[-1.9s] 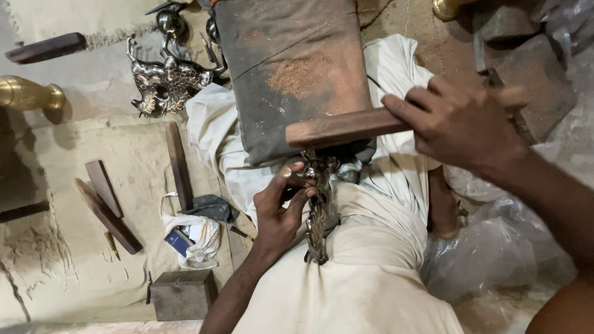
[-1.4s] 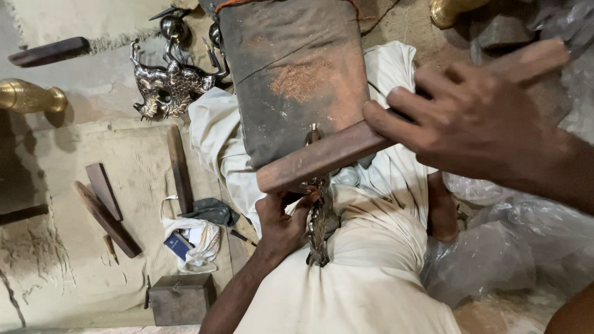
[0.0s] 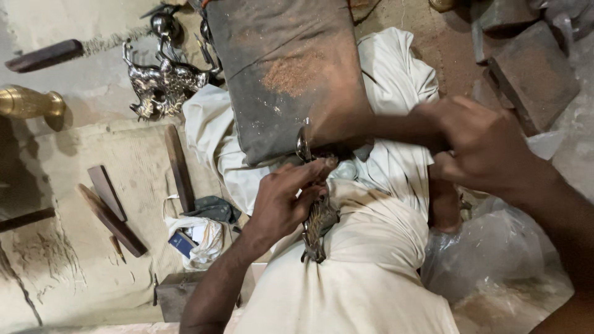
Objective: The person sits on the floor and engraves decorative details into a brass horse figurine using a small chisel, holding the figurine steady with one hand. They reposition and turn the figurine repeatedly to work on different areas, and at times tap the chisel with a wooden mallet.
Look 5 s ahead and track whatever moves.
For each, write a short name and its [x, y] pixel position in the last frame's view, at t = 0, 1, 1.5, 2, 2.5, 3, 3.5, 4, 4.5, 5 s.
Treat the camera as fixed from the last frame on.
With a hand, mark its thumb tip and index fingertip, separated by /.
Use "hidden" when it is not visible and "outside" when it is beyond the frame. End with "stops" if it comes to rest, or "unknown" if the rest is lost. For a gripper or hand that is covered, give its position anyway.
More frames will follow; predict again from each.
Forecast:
dark polished brass horse figurine: [316, 206] [315, 203] [308, 189] [306, 164] [312, 170] [291, 157] [277, 60] [294, 54] [300, 52] [301, 53]
wooden mallet stick: [408, 128] [384, 117] [453, 80] hidden hidden hidden hidden hidden hidden hidden
small engraving chisel: [323, 168] [297, 177] [245, 174] [350, 166] [357, 172] [343, 177] [330, 111] [349, 41] [341, 30] [338, 28]
left hand: [324, 189]/[325, 170] [304, 191]/[304, 168] [263, 179]/[238, 151] [339, 211]/[331, 181] [327, 253]/[325, 227] [256, 260]/[215, 169] [222, 57]/[236, 51] [264, 42]/[274, 45] [271, 37]/[282, 46] [272, 37]/[285, 52]
right hand: [444, 152]/[419, 113] [416, 118]/[386, 82] [434, 99]/[457, 100] [343, 175]/[328, 164] [334, 165]/[341, 166] [313, 167]/[330, 161] [319, 102]/[321, 93] [328, 48]/[341, 33] [311, 37]/[316, 31] [311, 32]/[317, 29]

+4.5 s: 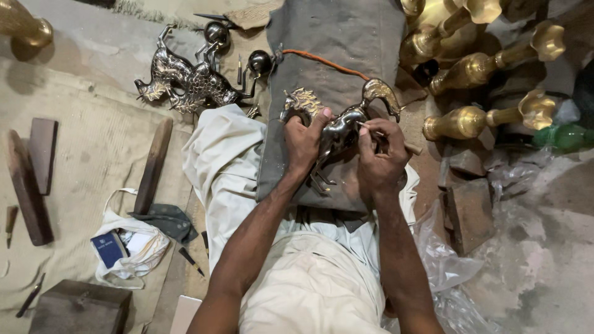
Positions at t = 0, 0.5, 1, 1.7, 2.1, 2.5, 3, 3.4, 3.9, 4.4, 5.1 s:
small engraving chisel: [390, 138] [387, 136] [388, 134] [391, 133] [389, 135] [388, 139] [391, 126] [390, 118] [393, 125] [394, 134] [394, 140]
left hand: [328, 111]/[328, 119] [329, 111]/[328, 124] [328, 113]/[317, 134] [326, 114]/[328, 121] [325, 113]/[327, 122] [323, 114]/[327, 123] [328, 112]/[326, 127] [329, 112]/[320, 133] stops
right hand: [364, 130]/[371, 129] [365, 127]/[371, 127] [363, 128]/[368, 128] [363, 133]/[369, 133] [363, 135]/[368, 135] [363, 142]/[368, 141] [366, 129]/[373, 125] [364, 126]/[373, 123] [367, 126]/[371, 125] [367, 130]/[372, 130] [367, 138]/[374, 139]

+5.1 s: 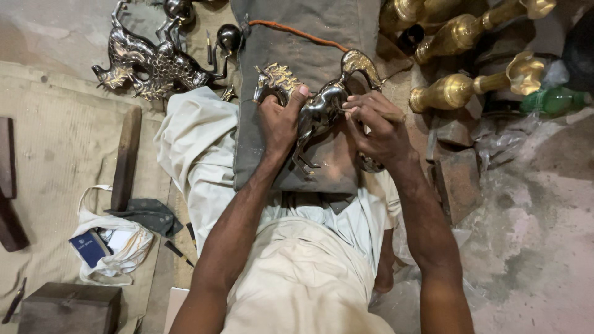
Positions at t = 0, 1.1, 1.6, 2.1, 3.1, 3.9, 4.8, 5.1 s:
small engraving chisel: [373, 114] [371, 113] [371, 109] [370, 110] [374, 101] [373, 94] [375, 106] [376, 109]
left hand: [305, 87]/[296, 110] [305, 88]/[295, 114] [305, 88]/[304, 104] [302, 90]/[299, 108] [298, 88]/[285, 114] stops
right hand: [345, 113]/[351, 114] [343, 102]/[347, 104] [339, 103]/[345, 104] [341, 108]/[346, 109] [345, 105]/[353, 99] [344, 101]/[351, 100] [345, 106]/[349, 105] [348, 111]/[352, 111]

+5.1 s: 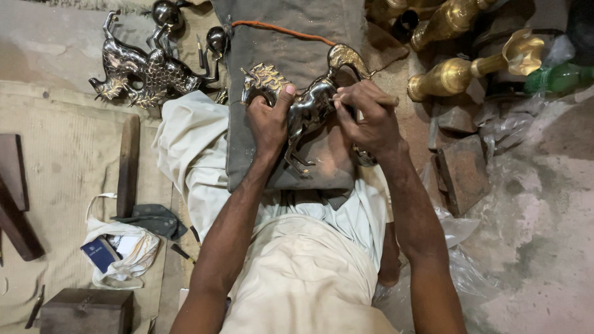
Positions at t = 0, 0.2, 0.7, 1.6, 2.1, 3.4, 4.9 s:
dark polished brass horse figurine: [310, 107] [310, 107] [311, 101] [280, 95] [258, 67] [292, 137] [290, 141]
small engraving chisel: [366, 100] [365, 99] [372, 107] [335, 15] outside [347, 147] [344, 145]
left hand: [289, 87]/[277, 115] [288, 86]/[274, 116] [285, 80]/[284, 100] [220, 134]/[245, 120] [249, 134]/[238, 108] [266, 195]/[292, 176] [267, 200]/[291, 180]
right hand: [338, 104]/[341, 104] [337, 104]/[341, 104] [350, 111]/[358, 106] [306, 32]/[318, 18] outside [322, 142]/[328, 138] [320, 145]/[327, 145]

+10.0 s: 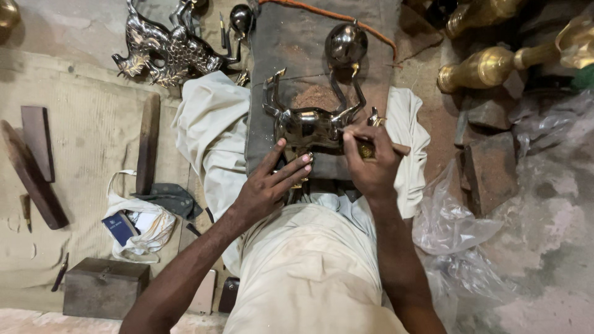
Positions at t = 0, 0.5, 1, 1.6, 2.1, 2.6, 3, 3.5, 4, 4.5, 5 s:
small engraving chisel: [376, 141] [375, 132] [376, 135] [371, 149] [365, 158] [383, 138] [394, 132] [399, 140] [452, 144] hidden hidden
left hand: [282, 184]/[309, 167] [283, 184]/[310, 166] [278, 183]/[308, 167] [277, 184]/[307, 167] [276, 185]/[307, 167] [271, 185]/[302, 164] [276, 183]/[274, 158] [284, 181]/[277, 150] [239, 187]/[210, 159] [216, 217]/[208, 200] [213, 224]/[209, 211]
right hand: [347, 137]/[356, 133] [346, 125]/[354, 123] [346, 133]/[350, 133] [345, 140]/[351, 140] [339, 145]/[346, 147] [358, 133]/[369, 128] [368, 126]/[382, 120] [374, 133]/[386, 128] [440, 131]/[443, 130] [411, 183]/[416, 173] [421, 166]/[444, 153]

